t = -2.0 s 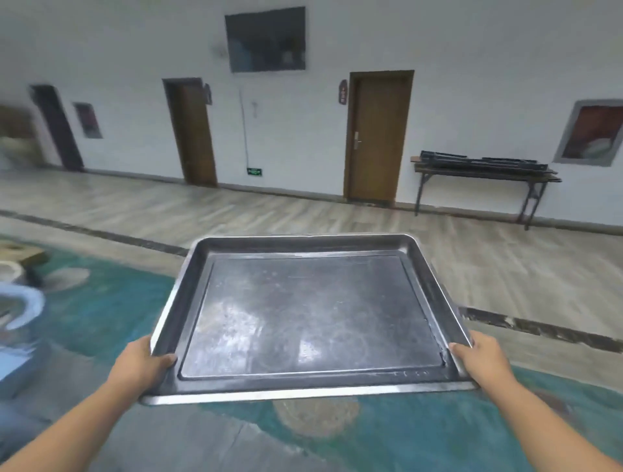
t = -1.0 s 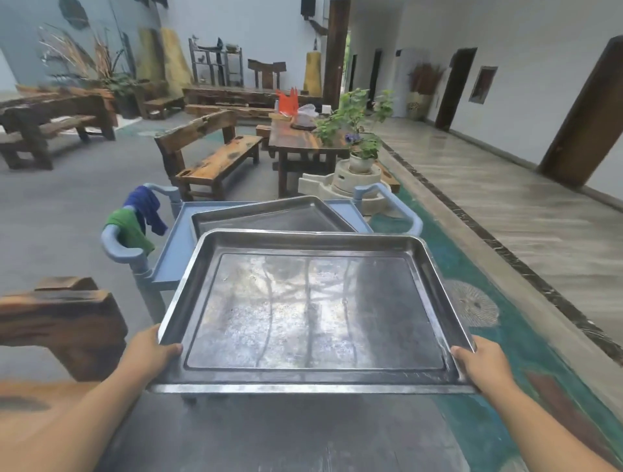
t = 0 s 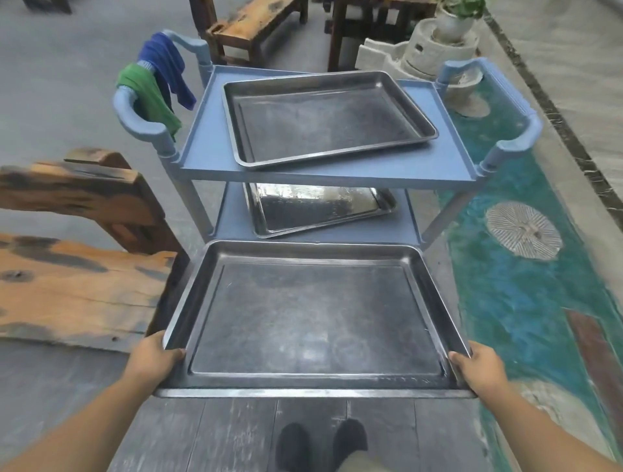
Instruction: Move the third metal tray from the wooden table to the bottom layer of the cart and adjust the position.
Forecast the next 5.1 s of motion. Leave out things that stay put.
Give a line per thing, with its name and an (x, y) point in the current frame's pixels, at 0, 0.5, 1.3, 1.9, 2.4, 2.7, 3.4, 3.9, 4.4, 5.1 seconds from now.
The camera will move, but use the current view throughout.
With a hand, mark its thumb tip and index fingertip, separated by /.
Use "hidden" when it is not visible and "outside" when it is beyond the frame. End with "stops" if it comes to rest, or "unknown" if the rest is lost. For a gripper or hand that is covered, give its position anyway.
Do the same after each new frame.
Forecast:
dark metal tray: (315, 319) (320, 303) (321, 269) (320, 262) (318, 263) (319, 266) (319, 258) (316, 252) (317, 251) (297, 252)
left hand: (182, 355)/(179, 346) (223, 342)/(216, 335) (259, 286)/(255, 287) (265, 275)/(260, 278) (273, 275)/(261, 267) (298, 293)/(289, 275) (302, 281)/(293, 271) (308, 271)/(297, 264) (309, 271)/(298, 264) (304, 282)/(300, 273)
right hand: (453, 359)/(458, 365) (420, 345)/(425, 348) (382, 288)/(383, 290) (375, 277)/(377, 280) (369, 276)/(380, 271) (342, 292)/(350, 279) (343, 278)/(347, 271) (347, 262)/(349, 253) (347, 260)/(349, 252) (347, 274)/(350, 265)

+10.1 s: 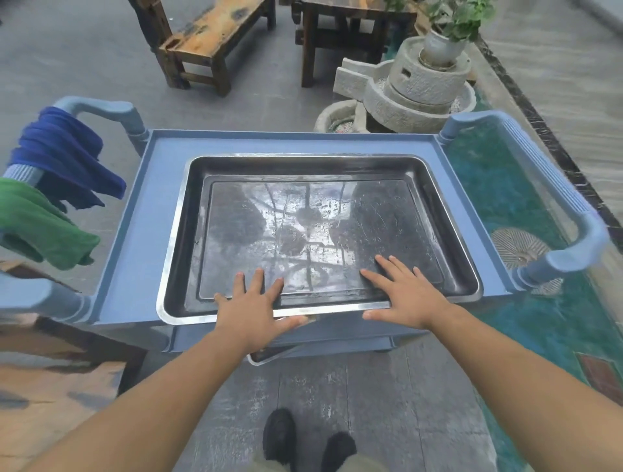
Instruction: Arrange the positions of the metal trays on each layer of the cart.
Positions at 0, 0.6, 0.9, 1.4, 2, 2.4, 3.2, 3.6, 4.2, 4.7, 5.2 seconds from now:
dark metal tray: (263, 357) (263, 357) (263, 357) (263, 357) (263, 357) (263, 357) (263, 357) (263, 357) (263, 357) (263, 357) (303, 334)
shiny wet steel tray: (296, 329) (296, 329) (296, 329) (298, 286) (301, 276) (306, 267) (308, 275) (308, 282) (303, 274) stops
left hand: (304, 317)/(280, 276) (305, 415)/(290, 373) (304, 359)/(291, 338) (305, 330)/(287, 300) (299, 323)/(282, 310) (295, 316)/(283, 288) (296, 337)/(280, 306) (297, 349)/(277, 327) (289, 351)/(284, 343) (292, 368)/(290, 355) (295, 357)/(285, 335)
right hand: (363, 313)/(363, 266) (384, 392)/(381, 348) (357, 358)/(359, 328) (333, 319)/(334, 288) (327, 318)/(342, 305) (337, 310)/(345, 303) (343, 337)/(344, 313) (345, 349)/(346, 322) (349, 349)/(348, 333) (329, 369)/(328, 350) (327, 342)/(332, 320)

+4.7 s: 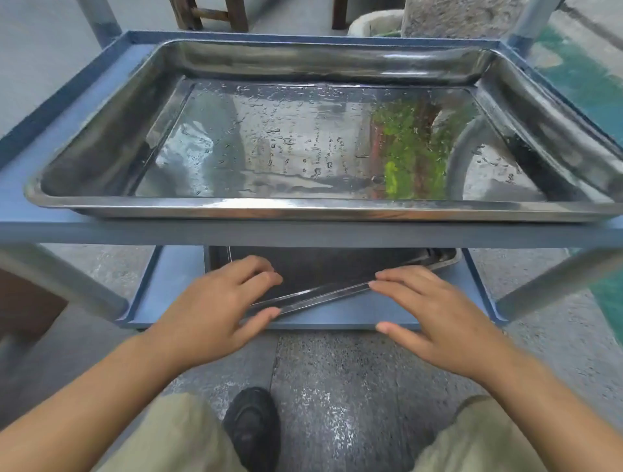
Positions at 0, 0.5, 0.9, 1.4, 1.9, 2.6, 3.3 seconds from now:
dark metal tray: (321, 270) (315, 272) (313, 277) (322, 268) (327, 275) (325, 282) (326, 290)
left hand: (277, 308)/(278, 283) (297, 316)/(282, 278) (290, 312)/(286, 291) (285, 286)/(266, 263) (292, 282)/(277, 270) (286, 320)/(266, 279) (284, 328)/(266, 287)
right hand: (378, 321)/(372, 282) (364, 292)/(373, 259) (365, 288)/(375, 265) (347, 280)/(369, 265) (368, 279)/(376, 270) (370, 316)/(382, 282) (368, 326)/(384, 288)

